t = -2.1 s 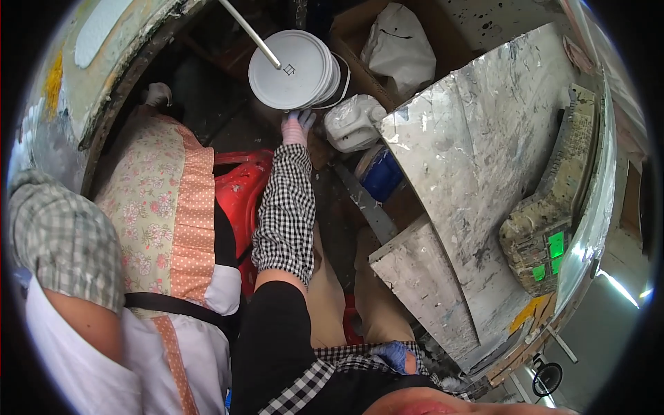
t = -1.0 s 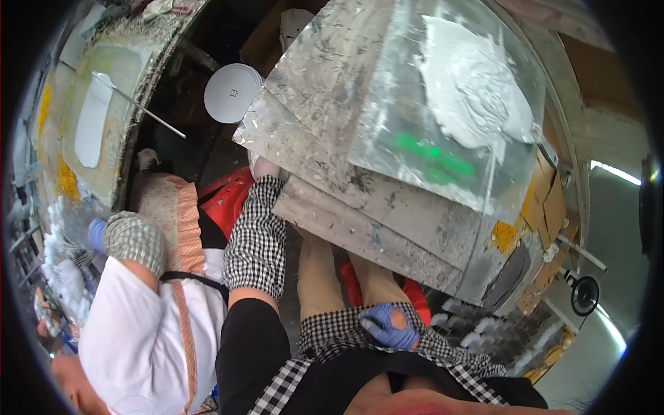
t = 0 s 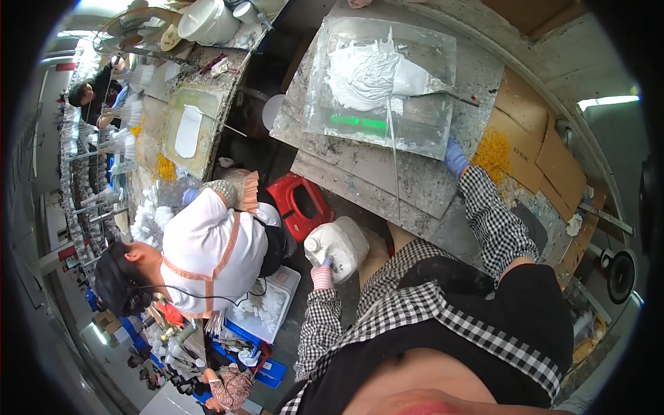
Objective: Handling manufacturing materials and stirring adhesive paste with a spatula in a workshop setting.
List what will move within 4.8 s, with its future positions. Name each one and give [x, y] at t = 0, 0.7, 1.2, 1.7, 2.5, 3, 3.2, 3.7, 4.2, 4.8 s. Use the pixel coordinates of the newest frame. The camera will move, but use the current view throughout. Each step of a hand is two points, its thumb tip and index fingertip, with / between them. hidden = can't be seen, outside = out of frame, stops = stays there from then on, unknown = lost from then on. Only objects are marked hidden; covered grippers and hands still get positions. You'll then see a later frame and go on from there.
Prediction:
white plastic jug with blue label: [337, 249] [333, 258] [312, 283] [319, 268] [330, 248] stops
left hand: [331, 255]/[328, 255] [331, 261]/[329, 259] [298, 281]/[297, 278] [306, 268]/[307, 266] [328, 256]/[329, 261] stops
right hand: [432, 138]/[430, 129] [427, 126]/[426, 115] [441, 115]/[439, 110] [482, 90]/[481, 86] [487, 108]/[492, 91] [469, 100]/[475, 77] [467, 99]/[473, 77] [463, 100]/[468, 76] [458, 99]/[465, 75] [456, 100]/[465, 77]

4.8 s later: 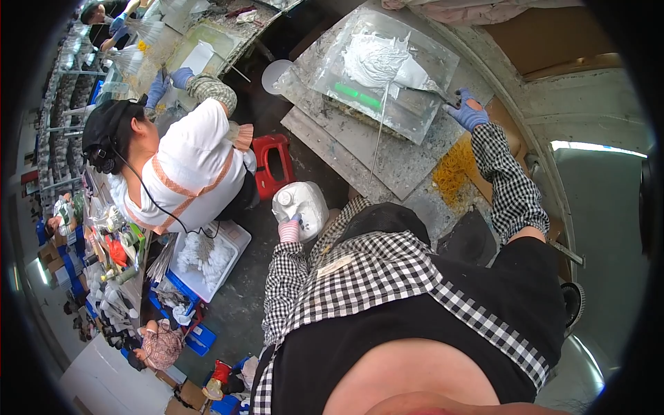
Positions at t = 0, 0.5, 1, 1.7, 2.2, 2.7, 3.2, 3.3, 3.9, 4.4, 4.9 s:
white plastic jug with blue label: [301, 210] [303, 209] [305, 212] [305, 212] [303, 212] [295, 210] [275, 192] [271, 189] [297, 169] [428, 141] [447, 137]
paste-coated metal spatula: [427, 85] [427, 73] [395, 53] [386, 54] [406, 55] [430, 82] stops
left hand: [299, 213]/[299, 217] [302, 213]/[301, 216] [304, 215]/[301, 218] [302, 215]/[304, 220] [301, 215]/[302, 219] [287, 213]/[288, 213] [242, 210]/[242, 196] [238, 213]/[239, 192] [292, 265]/[260, 216] [341, 95]/[395, 113] [416, 174]/[428, 125]
right hand: [448, 106]/[460, 93] [447, 85]/[455, 80] [405, 54]/[416, 50] [402, 45]/[404, 35] [427, 57]/[426, 46] [453, 94]/[456, 77] [272, 211]/[280, 201] [262, 218]/[269, 197] [320, 176]/[322, 141] [479, 167]/[471, 124] [458, 71]/[458, 76]

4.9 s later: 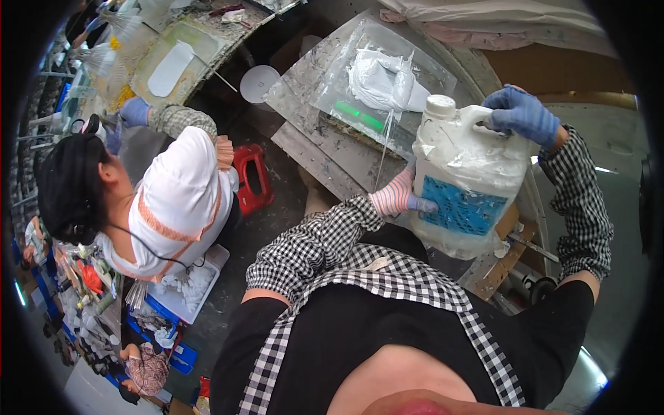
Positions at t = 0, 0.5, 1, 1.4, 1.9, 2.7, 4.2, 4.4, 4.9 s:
white plastic jug with blue label: [467, 178] [455, 162] [466, 165] [469, 162] [474, 171] [468, 162] [468, 164] [469, 165] [474, 173]
left hand: [435, 211]/[441, 158] [428, 168]/[442, 168] [433, 162]/[457, 171] [435, 153]/[461, 162] unknown
right hand: [490, 123]/[484, 123] [445, 89]/[450, 93] [451, 103]/[442, 103] [451, 102]/[444, 101] [453, 104]/[445, 101] [451, 99]/[442, 98] [450, 102]/[441, 103] stops

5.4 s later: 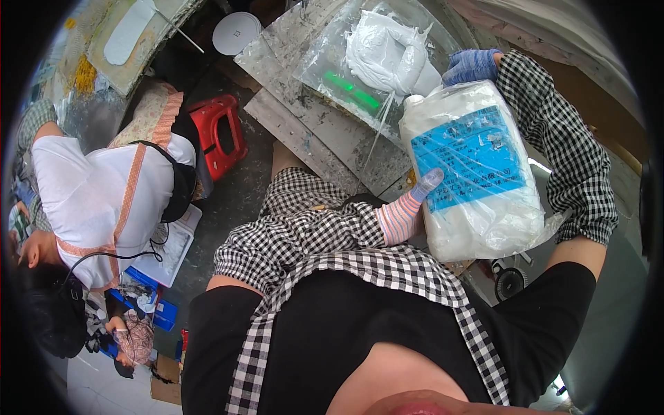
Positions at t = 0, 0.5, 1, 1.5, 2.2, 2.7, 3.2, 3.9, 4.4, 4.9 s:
white plastic jug with blue label: [470, 168] [470, 166] [468, 164] [449, 155] [453, 151] [453, 152] [452, 152] [453, 154] [452, 154] [460, 156]
right hand: [461, 88]/[449, 84] [461, 87]/[450, 84] [461, 83]/[449, 80] [458, 72]/[445, 68] [458, 74]/[444, 69] [456, 73]/[443, 69] [460, 71]/[444, 63] [464, 77]/[450, 72] [464, 77]/[451, 73] [490, 70]/[484, 63]

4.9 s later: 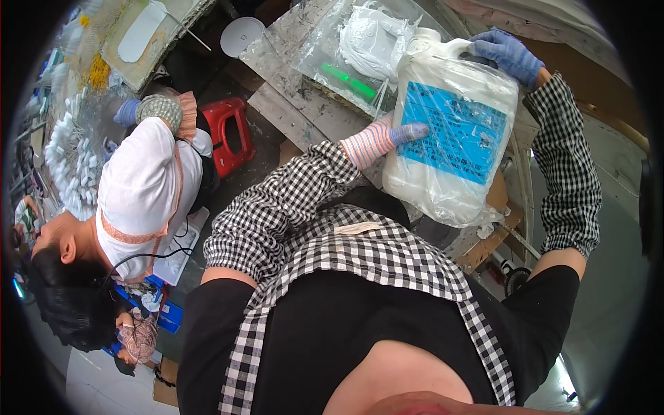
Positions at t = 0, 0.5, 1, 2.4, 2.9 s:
white plastic jug with blue label: [451, 130] [452, 126] [446, 137] [306, 206] [252, 143]
left hand: [427, 127]/[432, 109] [430, 133]/[435, 106] [420, 132]/[430, 128] [275, 228]/[252, 203] [244, 248]/[240, 238]
right hand: [473, 46]/[468, 43] [476, 40]/[473, 41] [453, 51]/[455, 52] [329, 227]/[333, 195] [252, 145]/[264, 139]

